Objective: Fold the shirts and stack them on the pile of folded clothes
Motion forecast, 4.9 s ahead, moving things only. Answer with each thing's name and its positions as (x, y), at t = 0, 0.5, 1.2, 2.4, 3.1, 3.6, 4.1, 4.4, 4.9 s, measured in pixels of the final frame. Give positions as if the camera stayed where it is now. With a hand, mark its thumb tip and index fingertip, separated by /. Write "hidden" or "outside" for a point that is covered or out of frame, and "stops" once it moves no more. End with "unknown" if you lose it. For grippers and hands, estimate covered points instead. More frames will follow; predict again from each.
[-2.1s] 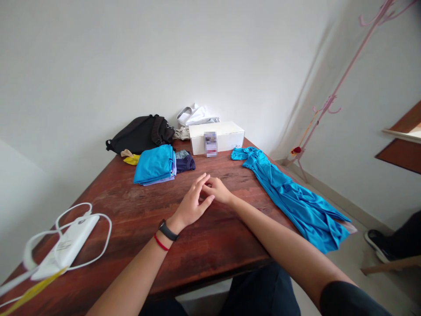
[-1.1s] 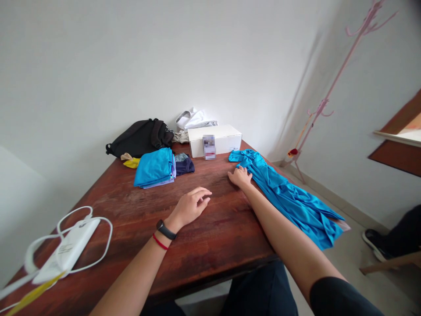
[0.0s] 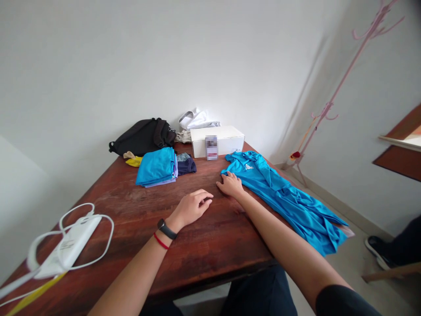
blue T-shirt with PEAK logo: (283, 196) (282, 195) (276, 196) (264, 197) (247, 190) (252, 206) (231, 239) (218, 237) (217, 247)
left hand: (210, 202)/(214, 200) (210, 202)/(215, 200) (210, 202)/(215, 200) (204, 203)/(206, 196) (194, 196)/(194, 191) (193, 195)/(192, 191) (210, 205)/(212, 198) (206, 204)/(207, 198) (188, 197)/(192, 193)
right hand: (217, 182)/(221, 177) (216, 184)/(220, 179) (208, 185)/(207, 183) (210, 190)/(215, 195) (234, 208)/(237, 203) (279, 228)/(286, 235) (210, 299)/(220, 294) (226, 257)/(223, 254) (242, 231)/(241, 212)

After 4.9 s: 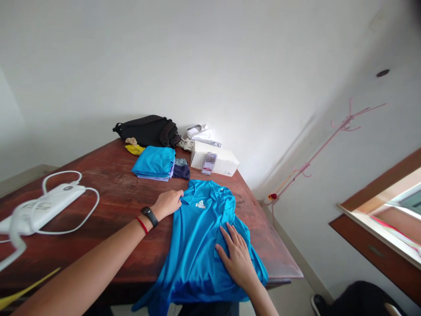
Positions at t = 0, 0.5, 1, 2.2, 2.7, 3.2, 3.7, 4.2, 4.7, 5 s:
blue T-shirt with PEAK logo: (201, 246) (180, 262) (181, 260) (191, 261) (190, 258) (187, 260) stops
left hand: (177, 200)/(182, 197) (136, 221)/(140, 218) (158, 216)/(159, 208) (173, 220)/(178, 208) (214, 210)/(219, 201) (221, 217)/(231, 215) (219, 216)/(225, 218) (220, 215)/(222, 221) (221, 214)/(223, 219) (221, 213)/(224, 217)
right hand: (217, 246)/(220, 228) (213, 286)/(210, 259) (207, 232)/(212, 216) (236, 231)/(236, 226) (231, 235)/(230, 225) (234, 251)/(226, 230) (252, 253)/(244, 255) (245, 254)/(250, 256) (255, 252)/(252, 247) (256, 250)/(249, 241)

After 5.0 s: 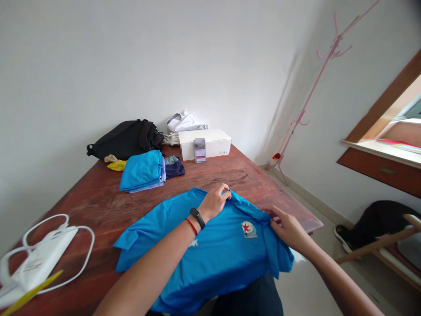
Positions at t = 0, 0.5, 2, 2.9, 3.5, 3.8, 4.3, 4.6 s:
blue T-shirt with PEAK logo: (209, 255) (212, 252) (214, 252) (214, 251) (214, 248) (214, 247) (212, 240) (211, 242)
left hand: (225, 197)/(230, 200) (229, 196)/(229, 201) (227, 195)/(230, 196) (200, 195)/(196, 185) (191, 198)/(189, 190) (191, 194)/(185, 193) (184, 184)/(181, 186) (182, 186)/(181, 181)
right hand: (270, 220)/(262, 213) (240, 199)/(234, 198) (238, 196)/(239, 199) (232, 186)/(233, 189) (228, 184)/(227, 184) (226, 185)/(226, 186) (222, 174)/(224, 176) (225, 182)/(226, 178)

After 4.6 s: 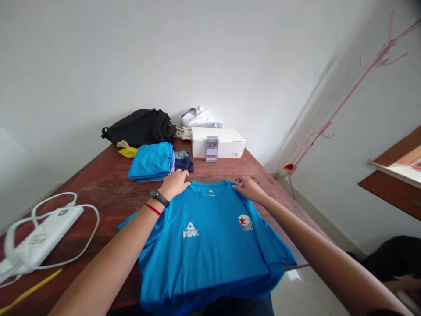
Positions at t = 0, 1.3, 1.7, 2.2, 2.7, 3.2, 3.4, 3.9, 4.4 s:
left hand: (189, 183)/(189, 178) (231, 223)/(233, 209) stops
right hand: (234, 186)/(235, 182) (287, 222)/(287, 222) (284, 260)/(278, 252) (290, 202)/(289, 206) (300, 215)/(298, 214) (286, 207)/(286, 206) (271, 202)/(272, 202) (297, 217)/(296, 216) (306, 224)/(298, 215)

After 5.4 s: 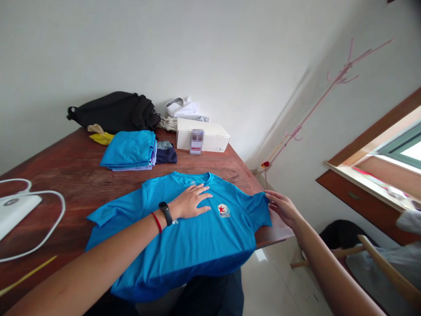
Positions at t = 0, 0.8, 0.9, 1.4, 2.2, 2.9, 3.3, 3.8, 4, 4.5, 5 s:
left hand: (211, 209)/(213, 197) (210, 210)/(213, 197) (210, 210)/(213, 197) (210, 209)/(213, 197) (211, 211)/(214, 196) (195, 186)/(189, 175) unknown
right hand: (265, 194)/(263, 192) (264, 200)/(269, 187) (263, 204)/(270, 189) (267, 212)/(268, 199) (214, 189)/(212, 177) (213, 181)/(211, 174) (225, 171)/(221, 174) (220, 175)/(217, 178) (220, 176)/(217, 179) stops

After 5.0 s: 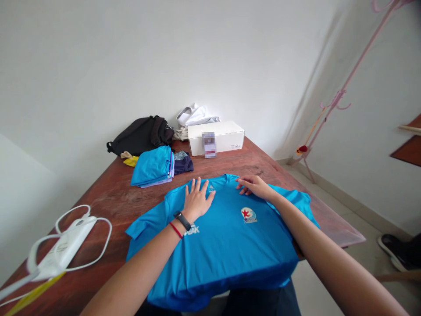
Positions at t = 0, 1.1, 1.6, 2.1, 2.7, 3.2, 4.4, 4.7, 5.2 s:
blue T-shirt with PEAK logo: (218, 239) (218, 239) (218, 239) (218, 239) (218, 239) (218, 239) (223, 244) (223, 244) (223, 252)

